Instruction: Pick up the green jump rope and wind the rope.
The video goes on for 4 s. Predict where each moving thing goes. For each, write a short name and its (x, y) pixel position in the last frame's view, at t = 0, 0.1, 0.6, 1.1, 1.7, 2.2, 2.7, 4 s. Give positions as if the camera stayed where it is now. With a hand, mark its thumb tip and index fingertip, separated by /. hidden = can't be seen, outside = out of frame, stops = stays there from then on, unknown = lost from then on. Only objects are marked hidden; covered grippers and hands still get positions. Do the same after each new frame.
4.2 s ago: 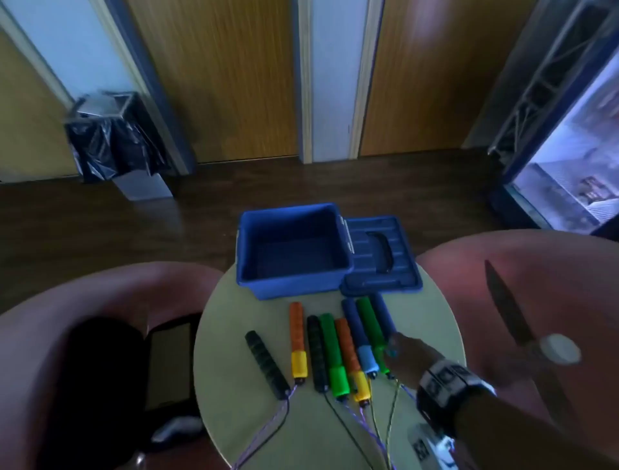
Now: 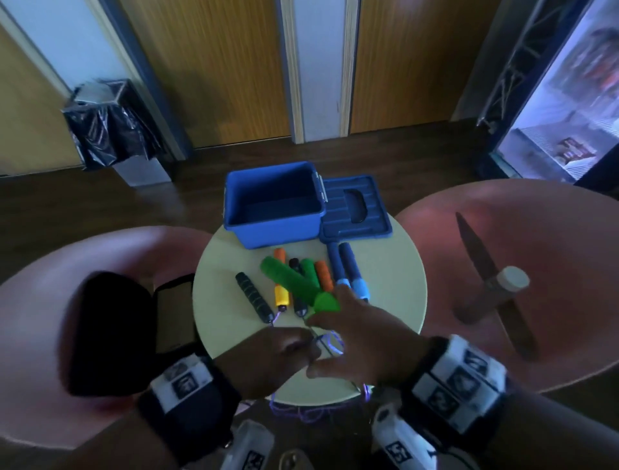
green-handled jump rope: (305, 288) (297, 298) (322, 304) (352, 313) (429, 288) (389, 316) (493, 226) (344, 288)
right hand: (306, 374)/(303, 329) (300, 360)/(305, 339) unknown

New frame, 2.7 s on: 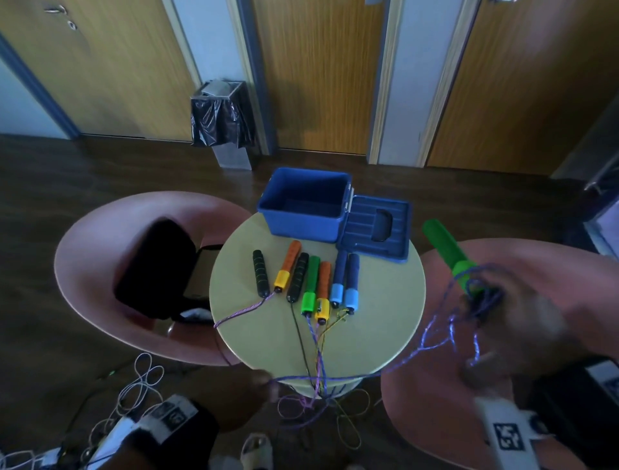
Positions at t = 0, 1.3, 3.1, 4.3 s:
green-handled jump rope: (457, 260) (332, 289) (327, 301) (400, 311)
left hand: (276, 392)/(275, 406) (318, 359)/(314, 343) (297, 307)/(300, 307) (339, 363)/(353, 332)
right hand: (469, 275)/(465, 283) (337, 321)/(333, 312) (332, 340)/(331, 344) (428, 351)/(419, 367)

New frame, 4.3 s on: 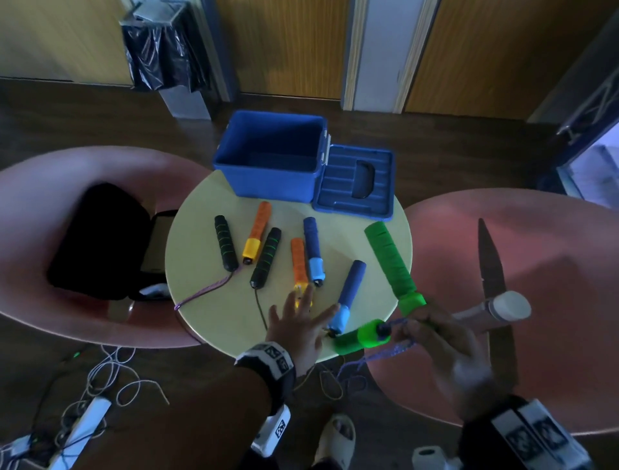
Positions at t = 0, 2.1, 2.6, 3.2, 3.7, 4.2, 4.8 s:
green-handled jump rope: (395, 286) (455, 270) (406, 261) (358, 253) (323, 253) (311, 280) (315, 216)
blue-handled jump rope: (331, 273) (338, 216) (327, 223) (314, 255) stops
left hand: (322, 339)/(336, 304) (335, 265)/(340, 241) (333, 271)/(335, 237) (364, 349)/(360, 298) (312, 318)/(310, 291) (298, 294)/(310, 243) (308, 228)/(347, 233)
right hand: (430, 333)/(418, 350) (485, 314)/(468, 324) unknown

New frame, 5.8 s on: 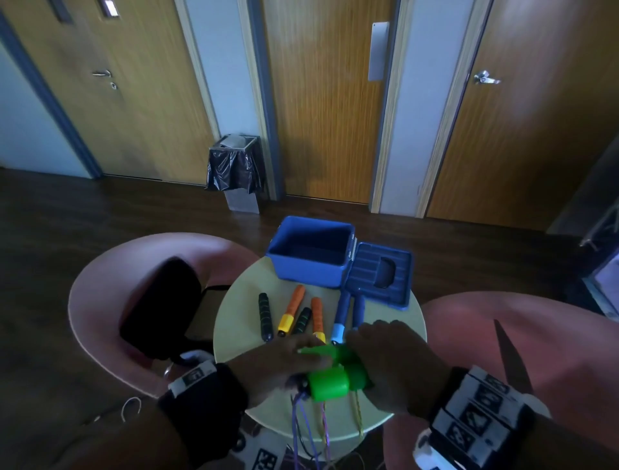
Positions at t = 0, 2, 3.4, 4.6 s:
green-handled jump rope: (337, 374) (370, 300) (318, 379) (370, 292)
left hand: (340, 365)/(336, 358) (324, 351)/(331, 360) (325, 318)/(327, 321) (371, 350)/(349, 350)
right hand: (365, 392)/(354, 357) (379, 328)/(378, 324) (349, 403)/(345, 369) (398, 301)/(395, 288)

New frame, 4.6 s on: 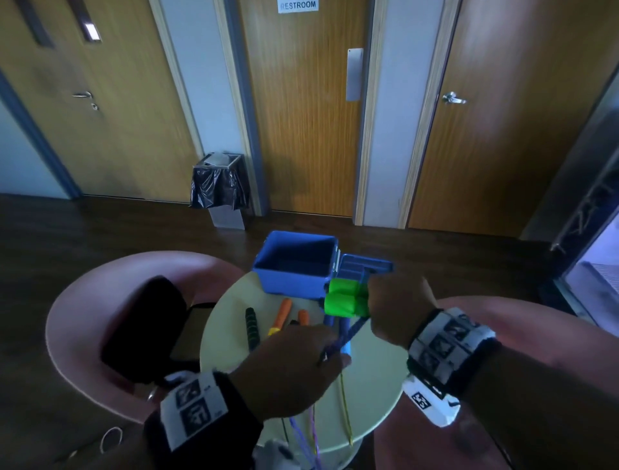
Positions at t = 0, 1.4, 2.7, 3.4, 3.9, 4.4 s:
green-handled jump rope: (350, 298) (298, 317) (319, 304) (314, 295) (321, 327) (307, 386)
left hand: (352, 352)/(332, 354) (312, 318)/(305, 329) (347, 325)/(320, 353) (320, 309)/(330, 345) (320, 343)/(298, 360) (308, 345)/(309, 348)
right hand: (377, 306)/(374, 294) (313, 342)/(325, 322) (338, 331)/(339, 318) (334, 339)/(339, 314) (360, 336)/(350, 307) (357, 377)/(325, 353)

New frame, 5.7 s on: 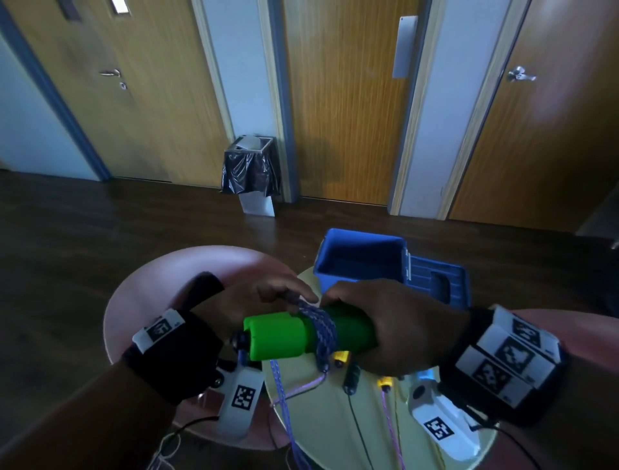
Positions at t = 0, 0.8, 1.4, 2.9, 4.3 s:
green-handled jump rope: (309, 332) (218, 269) (284, 244) (473, 290) (426, 351)
right hand: (355, 356)/(323, 313) (250, 281)/(231, 238) (320, 265)/(316, 227) (519, 320)/(495, 280) (456, 335)/(449, 333)

